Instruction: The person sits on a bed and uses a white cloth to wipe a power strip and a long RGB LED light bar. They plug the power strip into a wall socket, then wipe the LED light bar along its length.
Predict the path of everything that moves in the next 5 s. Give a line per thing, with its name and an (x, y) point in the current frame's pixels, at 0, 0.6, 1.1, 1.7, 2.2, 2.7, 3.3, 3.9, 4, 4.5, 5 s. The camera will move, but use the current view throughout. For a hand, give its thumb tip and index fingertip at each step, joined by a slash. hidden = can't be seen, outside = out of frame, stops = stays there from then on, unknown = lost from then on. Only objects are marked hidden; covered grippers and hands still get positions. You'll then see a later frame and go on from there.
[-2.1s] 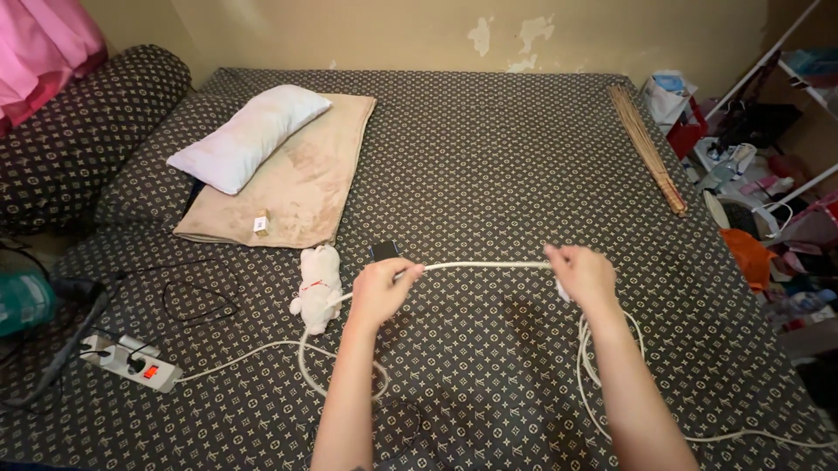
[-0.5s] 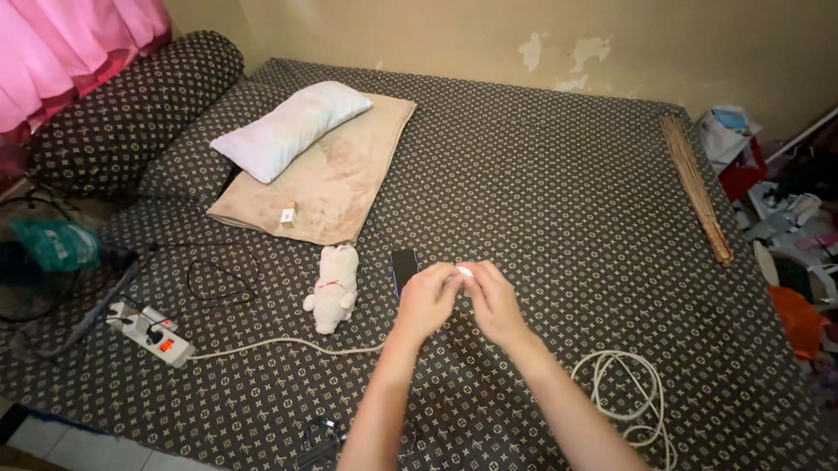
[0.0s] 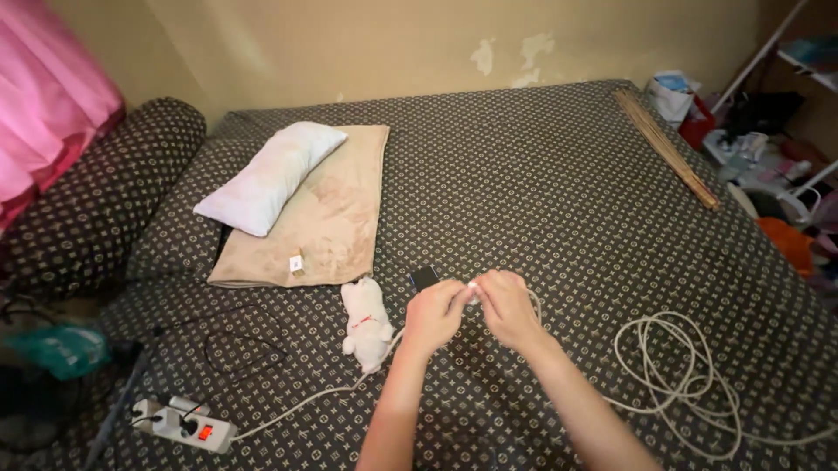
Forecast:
white cloth: (473, 290) (442, 304) (415, 316) (382, 312) (330, 335) (338, 315) (354, 298) (332, 326) (329, 330) (311, 352) (309, 345)
white extension cord: (469, 290) (423, 304) (397, 316) (341, 329) (287, 345) (293, 322) (312, 306) (268, 345) (272, 353) (268, 360) (273, 350)
left hand: (467, 293)/(466, 296) (421, 306)/(422, 306) (397, 319)/(396, 321) (337, 341)/(339, 345) (304, 347)/(309, 345) (303, 329)/(308, 330) (315, 326)/(318, 326) (300, 350)/(305, 345) (295, 363)/(299, 366) (286, 365)/(288, 367) (291, 364)/(292, 362)
right hand: (484, 286)/(480, 285) (454, 294)/(452, 297) (424, 305)/(422, 309) (389, 306)/(388, 309) (336, 327)/(339, 328) (342, 304)/(342, 303) (358, 290)/(358, 289) (308, 346)/(306, 336) (312, 336)/(308, 332) (312, 341)/(313, 341) (312, 338)/(315, 342)

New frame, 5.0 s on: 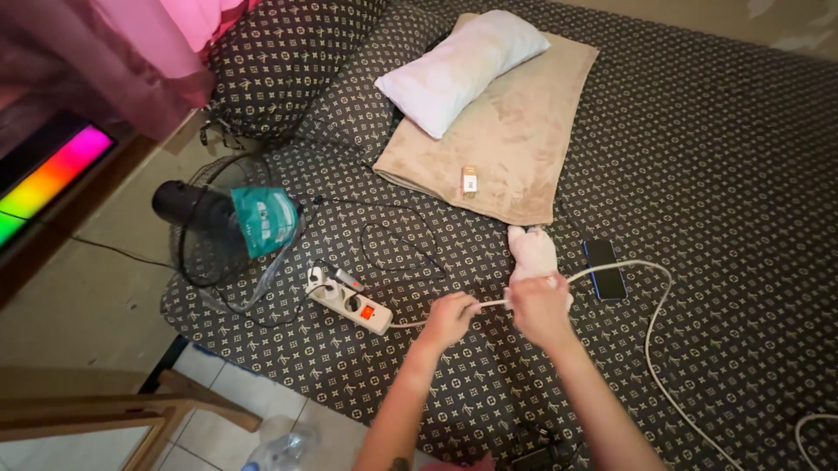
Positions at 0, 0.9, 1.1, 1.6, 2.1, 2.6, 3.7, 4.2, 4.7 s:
white cloth: (508, 300) hidden hidden (417, 299) (436, 299) (427, 289) (383, 281) (385, 295) (351, 284)
white power strip: (350, 302) (356, 279) (350, 271) (345, 259) (346, 254) (340, 251) (340, 260) (337, 263) (344, 268)
white extension cord: (494, 304) (447, 316) (432, 295) (433, 278) (441, 271) (428, 261) (396, 273) stops
left hand: (477, 307)/(477, 304) (393, 307)/(404, 291) (394, 302)/(400, 285) (382, 308)/(392, 279) (383, 303)/(395, 276) (389, 303)/(384, 273) (391, 302)/(351, 286) (346, 280)/(307, 263) (329, 276)/(325, 269)
right hand: (514, 294)/(514, 299) (424, 312)/(422, 310) (423, 312)/(414, 298) (427, 308)/(416, 294) (445, 303)/(434, 292) (432, 295)/(425, 282) (386, 282)/(381, 275) (393, 301)/(380, 290) (359, 306)/(347, 288)

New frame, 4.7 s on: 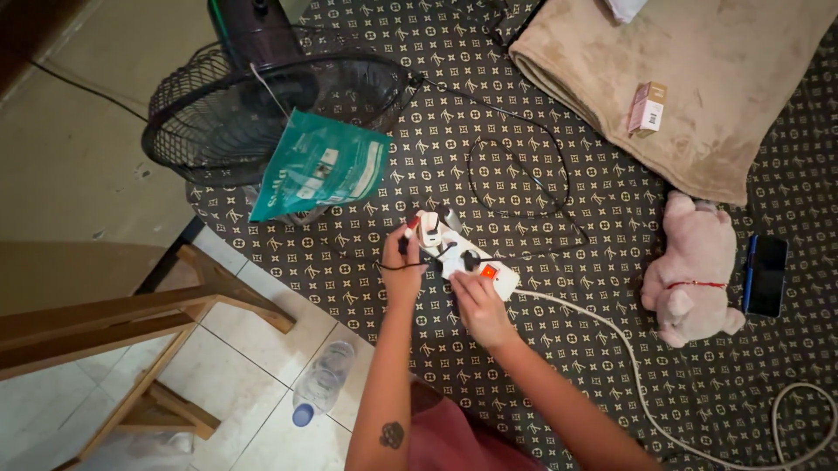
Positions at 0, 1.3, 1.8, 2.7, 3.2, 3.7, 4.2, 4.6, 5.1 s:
white cloth: (453, 266) (470, 282) (484, 263) (488, 255) (488, 290) (521, 270) (493, 260) (519, 251) (567, 241)
black fan power cable: (520, 170) (520, 170) (520, 170) (520, 170) (520, 170) (520, 170) (499, 259) (495, 262) (531, 254)
left hand: (414, 240)/(407, 227) (413, 241)/(401, 228) (475, 278)/(426, 255) (474, 279)/(426, 255) (473, 281)/(426, 255) (473, 283)/(428, 260) (479, 274)/(483, 256) (486, 271)/(488, 263) (543, 271)/(538, 269)
right hand: (461, 297)/(450, 274) (488, 315)/(474, 290) (497, 286)/(489, 265) (510, 283)/(495, 261) (517, 316)/(499, 290) (533, 290)/(526, 272) (501, 275)/(492, 265) (525, 264)/(524, 258) (574, 251)/(571, 243)

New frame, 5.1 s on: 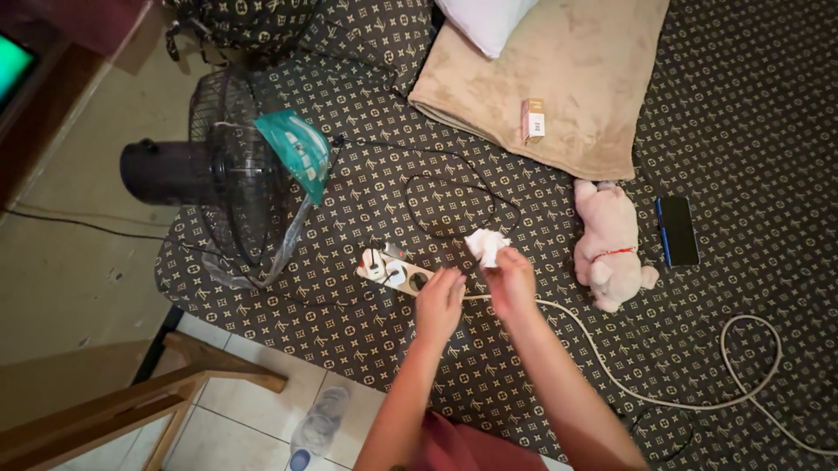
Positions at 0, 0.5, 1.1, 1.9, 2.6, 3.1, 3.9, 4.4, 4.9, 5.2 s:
white cloth: (486, 246) (488, 260) (505, 241) (503, 258) (490, 258) (477, 203) (403, 184) (412, 217) (350, 166) (347, 170)
black fan power cable: (477, 263) (485, 277) (492, 275) (499, 291) (493, 277) (490, 240) (427, 190) (412, 209) (387, 186) (386, 182)
left hand: (463, 278)/(460, 276) (488, 288)/(483, 289) (462, 356)/(463, 352) (507, 331)/(509, 345) (505, 294)/(513, 298) (507, 359)/(514, 368) (381, 219)/(395, 213) (379, 202)/(389, 197) (397, 218)/(407, 217) (395, 215)/(403, 208)
right hand: (494, 253)/(489, 247) (502, 258)/(493, 257) (521, 239)/(513, 238) (517, 254)/(507, 253) (503, 252)/(488, 255) (487, 201)/(474, 195) (406, 173)/(397, 178) (418, 202)/(411, 206) (349, 157)/(353, 165) (344, 157)/(342, 162)

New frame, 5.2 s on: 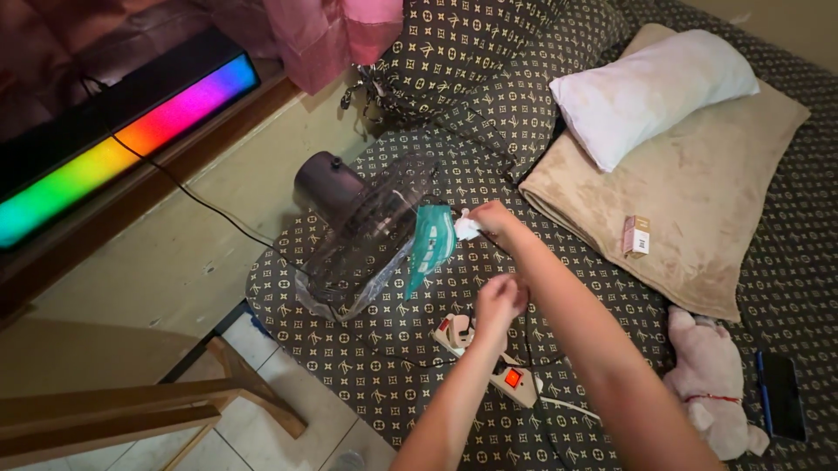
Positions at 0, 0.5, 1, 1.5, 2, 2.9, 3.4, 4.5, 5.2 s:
white cloth: (466, 228) (496, 249) (526, 266) (527, 273) (571, 276) (666, 319) (651, 316) (617, 311) (588, 354)
black fan power cable: (492, 249) (502, 245) (504, 243) (502, 249) (539, 254) (570, 250) (595, 271) (578, 276) (566, 300)
left hand: (510, 281)/(517, 277) (475, 238)/(490, 232) (490, 228)/(497, 227) (492, 227)/(499, 227) (548, 234)/(567, 248) (553, 182)/(567, 186) (624, 216)/(634, 225) (642, 260)/(647, 277) (622, 317)/(610, 282)
right hand: (469, 216)/(464, 220) (496, 238)/(490, 241) (528, 257)/(520, 260) (529, 263)/(521, 267) (572, 272)/(563, 273) (672, 307)/(655, 303) (658, 304)/(639, 298) (627, 303)/(610, 296) (545, 363)/(539, 359)

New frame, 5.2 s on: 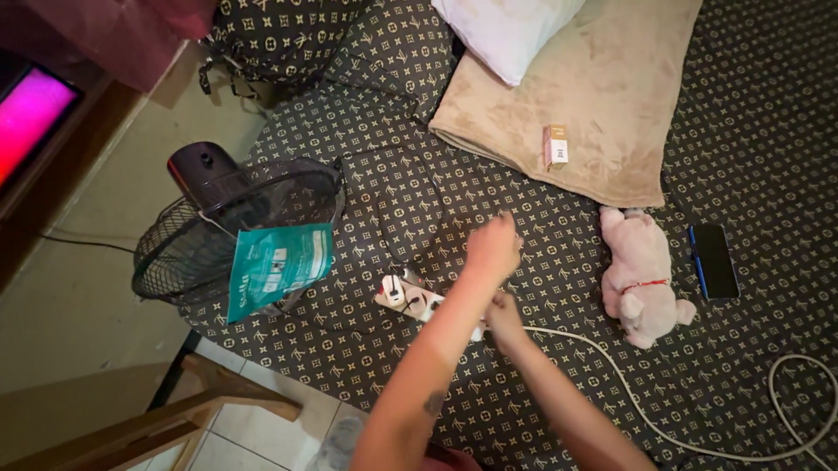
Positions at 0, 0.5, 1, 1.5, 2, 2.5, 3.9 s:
white cloth: (502, 282) (500, 305) (493, 338) (546, 284) (424, 293) (405, 283) (327, 353)
white power strip: (423, 306) (428, 304) (428, 304) (423, 304) (417, 300) (423, 308) (399, 382)
white extension cord: (622, 382) (622, 382) (580, 336) (530, 311) (582, 378) stops
black fan power cable: (491, 229) (444, 207) stops
thin black light bar cable: (334, 332) (334, 332) (334, 332) (334, 332) (334, 332) (334, 332) (270, 336)
left hand: (522, 240)/(506, 207) (476, 353)/(478, 336) (476, 337)/(481, 324) (470, 336)/(471, 325) (429, 313)/(376, 289) (428, 316)/(379, 284) (243, 346)/(261, 331)
right hand: (475, 298)/(470, 295) (510, 304)/(509, 301) (498, 335)/(493, 325) (551, 279)/(551, 274) (433, 298)/(418, 289) (415, 287)/(407, 286) (335, 344)/(332, 341)

